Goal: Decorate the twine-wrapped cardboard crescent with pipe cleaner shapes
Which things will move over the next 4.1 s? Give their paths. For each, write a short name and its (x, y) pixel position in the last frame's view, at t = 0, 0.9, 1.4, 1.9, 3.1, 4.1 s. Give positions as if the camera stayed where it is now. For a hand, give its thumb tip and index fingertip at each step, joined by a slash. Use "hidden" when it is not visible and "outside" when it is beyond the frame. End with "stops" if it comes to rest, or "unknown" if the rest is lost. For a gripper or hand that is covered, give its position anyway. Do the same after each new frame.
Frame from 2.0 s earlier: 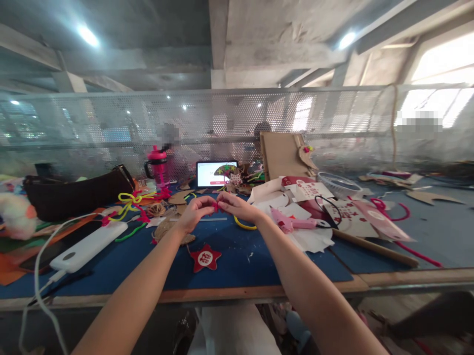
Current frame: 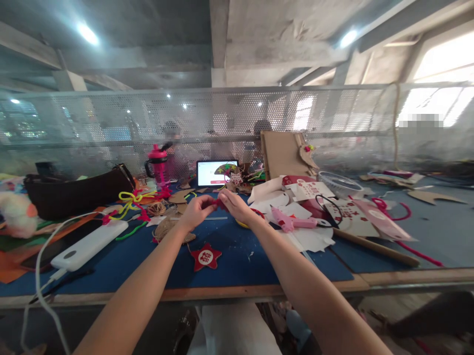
left hand: (218, 206)/(218, 207) (218, 203)/(217, 203) (216, 202)/(215, 201) (214, 198)/(213, 199) (214, 203)/(219, 202) (212, 198)/(215, 197)

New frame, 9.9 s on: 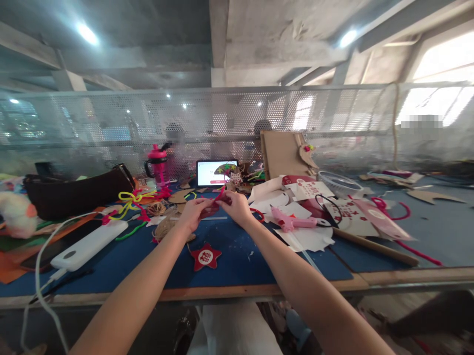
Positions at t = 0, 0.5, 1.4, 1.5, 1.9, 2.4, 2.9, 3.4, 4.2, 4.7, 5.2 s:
pink pipe cleaner bow: (215, 204) (215, 204) (217, 204) (217, 204) (215, 205) (214, 205) (213, 204) (213, 206) (216, 204) (210, 200) (204, 203)
right hand: (217, 203)/(217, 201) (218, 202)/(220, 204) (218, 199)/(218, 200) (218, 199)/(218, 200) (219, 199)/(219, 200) (218, 202)/(218, 201) (220, 202)/(218, 203) (217, 203)/(217, 202) (221, 200)/(217, 199) (226, 197)/(226, 195) (243, 221)/(246, 218)

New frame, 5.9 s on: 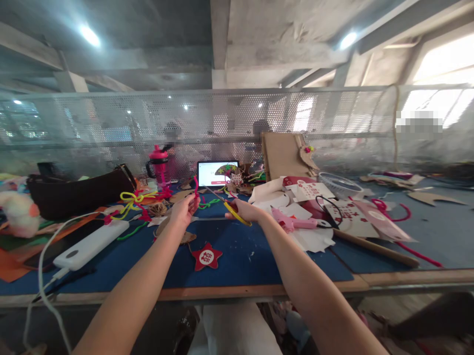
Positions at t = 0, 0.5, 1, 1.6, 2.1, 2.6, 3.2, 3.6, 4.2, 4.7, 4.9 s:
pink pipe cleaner bow: (196, 200) (199, 200) (201, 199) (201, 200) (201, 200) (200, 201) (199, 197) (211, 200) (216, 202) stops
yellow-handled scissors: (232, 207) (226, 208) (225, 208) (223, 210) (223, 211) (222, 209) (231, 199) (238, 217) stops
left hand: (195, 195)/(195, 195) (199, 197)/(198, 198) (203, 197)/(203, 195) (202, 196)/(203, 196) (201, 196)/(200, 197) (199, 196)/(199, 196) (198, 195)/(199, 193) (212, 199)/(213, 196) (218, 203)/(215, 198) (216, 203)/(216, 200) (214, 203)/(216, 202)
right hand: (223, 218)/(230, 211) (221, 222)/(226, 208) (217, 221)/(228, 208) (216, 215)/(226, 208) (213, 216)/(224, 210) (214, 215)/(224, 210) (226, 203)/(235, 203) (235, 213)/(242, 211) (220, 201)/(219, 201) stops

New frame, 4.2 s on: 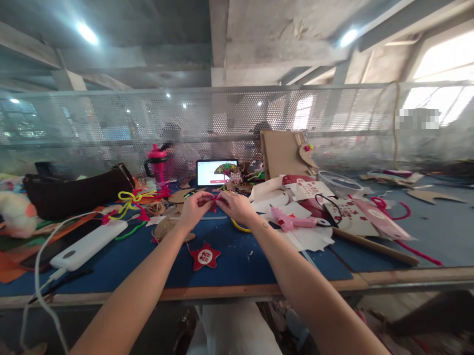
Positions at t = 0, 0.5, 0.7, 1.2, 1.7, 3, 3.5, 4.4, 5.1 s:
left hand: (216, 202)/(214, 197) (215, 203)/(214, 199) (213, 202)/(215, 201) (213, 200)/(214, 200) (218, 202)/(216, 203) (217, 204)/(217, 206) (215, 198)/(215, 200) (217, 202)/(215, 205) (216, 200)/(215, 201)

